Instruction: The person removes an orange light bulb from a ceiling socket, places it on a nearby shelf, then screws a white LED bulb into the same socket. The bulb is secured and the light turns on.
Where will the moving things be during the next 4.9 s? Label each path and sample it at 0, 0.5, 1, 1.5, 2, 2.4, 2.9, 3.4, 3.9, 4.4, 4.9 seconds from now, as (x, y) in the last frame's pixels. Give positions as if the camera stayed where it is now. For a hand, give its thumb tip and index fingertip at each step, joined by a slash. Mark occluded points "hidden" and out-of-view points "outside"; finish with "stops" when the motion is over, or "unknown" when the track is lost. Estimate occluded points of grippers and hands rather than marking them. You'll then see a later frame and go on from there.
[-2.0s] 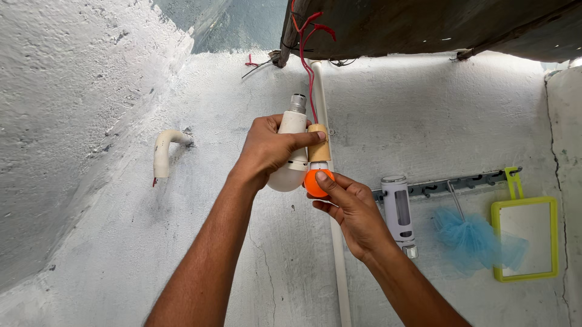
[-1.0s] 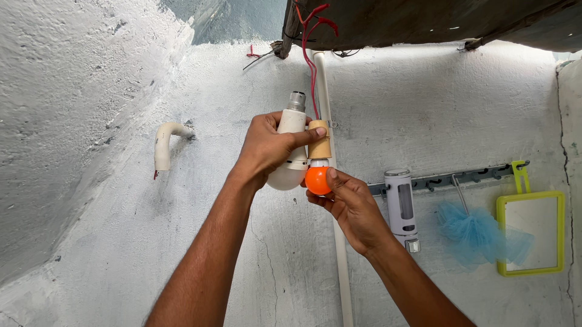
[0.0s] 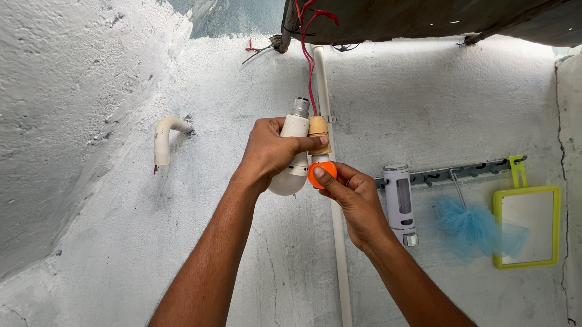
small orange light bulb: (322, 173) (328, 170) (325, 168) (327, 168) (326, 171) (327, 173) (328, 176) (333, 176) (331, 180) (331, 171) (338, 167)
beige bulb socket on red wire: (319, 135) (325, 135) (322, 133) (325, 133) (320, 138) (320, 137) (322, 141) (326, 142) (323, 144) (323, 134) (329, 128)
left hand: (323, 143)/(306, 138) (330, 145)/(315, 139) (328, 139)/(310, 131) (332, 138)/(314, 131) (326, 142)/(312, 136) (324, 141)/(310, 138) (327, 144)/(313, 139) (331, 144)/(318, 141) (329, 144)/(315, 144) (328, 132)/(312, 139) (330, 135)/(316, 146)
right hand: (320, 174)/(314, 170) (320, 174)/(319, 167) (320, 171)/(323, 159) (317, 171)/(321, 164) (316, 175)/(319, 165) (322, 174)/(321, 169) (323, 177)/(323, 171) (320, 181)/(330, 172) (333, 177)/(325, 177) (345, 163)/(334, 163) (348, 162)/(339, 161)

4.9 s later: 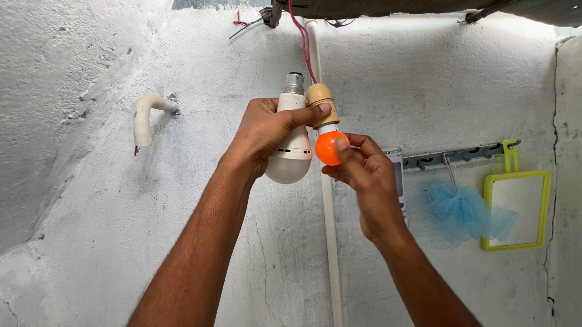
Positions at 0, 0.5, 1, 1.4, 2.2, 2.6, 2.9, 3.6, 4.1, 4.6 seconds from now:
small orange light bulb: (332, 146) (328, 149) (329, 150) (341, 131) (336, 128) (340, 122) (339, 118) (363, 87) (354, 80) (346, 89)
white LED bulb: (291, 135) (289, 140) (285, 142) (289, 129) (292, 124) (290, 123) (290, 122) (276, 92) (290, 89) (282, 95)
beige bulb socket on red wire: (323, 105) (318, 110) (317, 113) (320, 98) (319, 92) (318, 90) (317, 88) (328, 69) (324, 71) (314, 80)
left hand: (324, 112)/(309, 125) (322, 116)/(307, 127) (317, 113)/(308, 126) (319, 95)/(312, 114) (319, 89)/(311, 104) (314, 83)/(310, 102) (313, 77)/(311, 99) (308, 88)/(291, 65) (323, 86)/(316, 54) (320, 96)/(307, 67)
right hand: (342, 141)/(332, 140) (339, 146)/(318, 150) (343, 143)/(318, 153) (370, 115)/(332, 133) (342, 128)/(344, 117) (358, 116)/(347, 113) (361, 109)/(346, 110) (373, 83)/(371, 79) (361, 73)/(360, 70) (347, 95)/(353, 72)

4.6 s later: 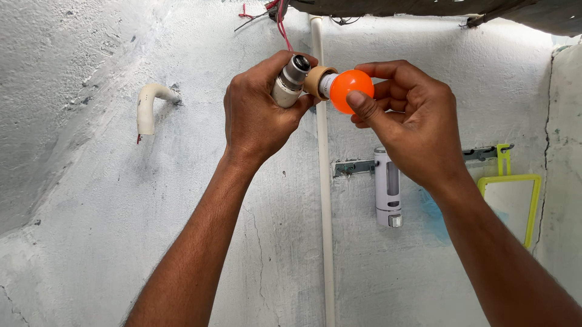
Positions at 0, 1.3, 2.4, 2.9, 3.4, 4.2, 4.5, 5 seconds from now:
small orange light bulb: (349, 91) (327, 128) (324, 145) (325, 162) (331, 172) (309, 243) (297, 277) outside
white LED bulb: (285, 94) (286, 135) (281, 143) (275, 147) (270, 169) (258, 294) outside outside
beige bulb socket on red wire: (317, 81) (306, 95) (303, 106) (298, 109) (304, 118) stops
left hand: (323, 97)/(311, 68) (306, 91)/(303, 109) (307, 107)/(300, 116) (302, 111)/(295, 121) (296, 136)/(292, 133) (279, 255)/(275, 253) (275, 286)/(270, 284) outside
right hand: (350, 96)/(357, 74) (324, 142)/(337, 111) (319, 157)/(324, 132) (322, 173)/(326, 151) (333, 180)/(329, 163) (315, 249)/(302, 235) (303, 282)/(290, 265) outside

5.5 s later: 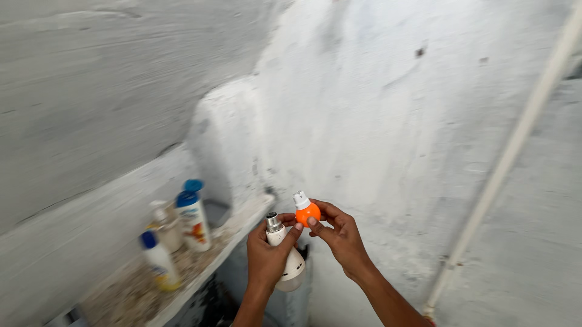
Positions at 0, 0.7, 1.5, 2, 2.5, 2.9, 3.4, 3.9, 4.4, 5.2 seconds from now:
small orange light bulb: (306, 212) (135, 311) (134, 320) (129, 325) (132, 320) (132, 320) hidden hidden hidden hidden
white LED bulb: (285, 255) outside outside outside outside (207, 296) (375, 264) (475, 220) (542, 164) outside
left hand: (300, 225)/(295, 219) outside/(127, 324) outside/(134, 325) outside (142, 326)/(140, 325) (208, 265)/(208, 261) (376, 242)/(365, 218) (485, 194)/(463, 149) outside outside
right hand: (311, 219)/(307, 202) (142, 320)/(148, 297) (137, 326)/(146, 308) outside/(140, 309) (157, 313)/(163, 304) (221, 298)/(223, 283) (375, 283)/(386, 256) (464, 242)/(493, 218) (514, 194)/(565, 169) (565, 175)/outside

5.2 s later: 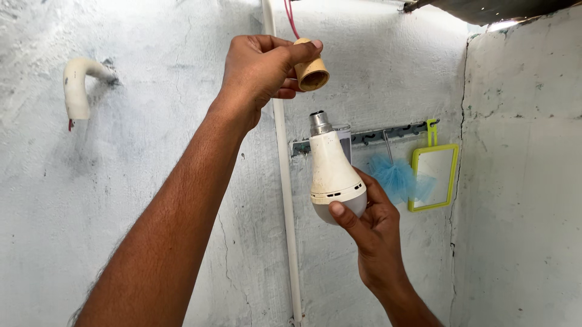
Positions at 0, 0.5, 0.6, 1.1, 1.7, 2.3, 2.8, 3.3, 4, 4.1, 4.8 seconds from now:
white LED bulb: (333, 170) (333, 142) (333, 140) (339, 139) (339, 133) (339, 130) (328, 132) (322, 141) (322, 139) (320, 138) (317, 142)
beige bulb socket on red wire: (309, 65) (302, 58) (303, 58) (303, 62) (301, 61) (305, 65) (295, 70) (292, 80) (290, 75) (289, 76) (291, 80)
left hand: (316, 46)/(300, 59) (306, 36)/(294, 56) (305, 37)/(293, 57) (304, 41)/(293, 59) (302, 41)/(291, 59) (306, 46)/(291, 58) (296, 56)/(281, 61) (294, 66)/(277, 71) (292, 62)/(291, 85) (292, 64)/(292, 87) (296, 70)/(297, 92)
right hand: (334, 206)/(345, 172) (336, 174)/(342, 142) (332, 173)/(344, 137) (321, 179)/(360, 129) (321, 172)/(357, 121) (323, 169)/(357, 119) (312, 167)/(343, 121) (303, 175)/(338, 126) (305, 173)/(336, 125) (306, 173)/(335, 126) (298, 173)/(332, 131)

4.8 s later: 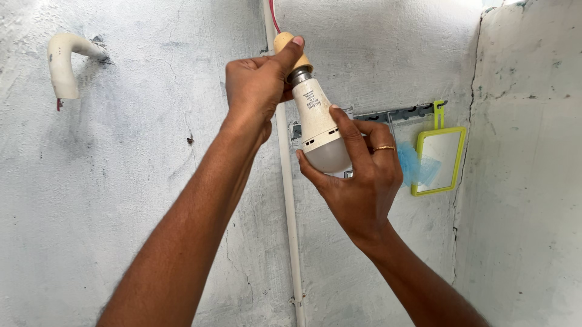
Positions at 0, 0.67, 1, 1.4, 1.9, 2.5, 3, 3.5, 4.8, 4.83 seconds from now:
white LED bulb: (319, 123) (311, 129) (311, 127) (310, 130) (317, 139) (319, 127) (334, 104) (344, 94) (331, 91) (331, 91)
beige bulb socket on red wire: (293, 56) (289, 59) (288, 58) (288, 60) (288, 54) (276, 26) (277, 21) (292, 22) (289, 28) (289, 28)
left hand: (298, 46)/(299, 70) (295, 51)/(298, 74) (290, 50)/(295, 71) (290, 49)/(295, 70) (285, 37)/(292, 54) (260, 7)/(286, 24) (257, 4)/(288, 20) (269, 10)/(296, 20) (267, 17)/(296, 29) (267, 18)/(296, 29)
right hand: (299, 155)/(335, 111) (290, 160)/(330, 115) (289, 159)/(328, 114) (292, 158)/(322, 121) (303, 169)/(330, 133) (311, 159)/(332, 121) (313, 145)/(373, 94) (330, 136)/(372, 85) (312, 136)/(364, 81) (312, 135)/(364, 81)

